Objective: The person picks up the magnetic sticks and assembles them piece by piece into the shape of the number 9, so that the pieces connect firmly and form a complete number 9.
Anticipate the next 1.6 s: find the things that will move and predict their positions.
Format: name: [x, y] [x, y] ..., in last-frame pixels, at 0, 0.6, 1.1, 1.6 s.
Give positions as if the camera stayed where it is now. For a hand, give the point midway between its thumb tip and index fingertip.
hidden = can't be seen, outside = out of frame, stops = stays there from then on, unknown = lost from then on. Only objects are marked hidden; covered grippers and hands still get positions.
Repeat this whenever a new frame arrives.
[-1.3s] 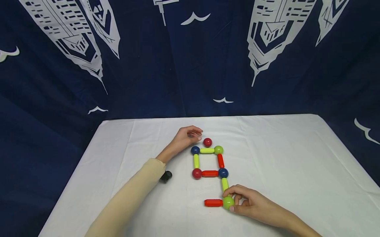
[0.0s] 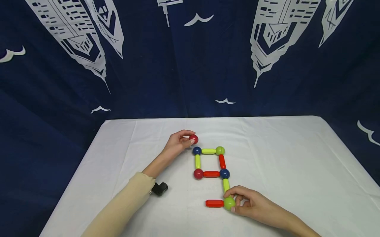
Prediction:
red magnetic ball: [194, 140] [187, 165] [188, 186] [199, 200]
left hand: [199, 138] [193, 165] [195, 187] [205, 200]

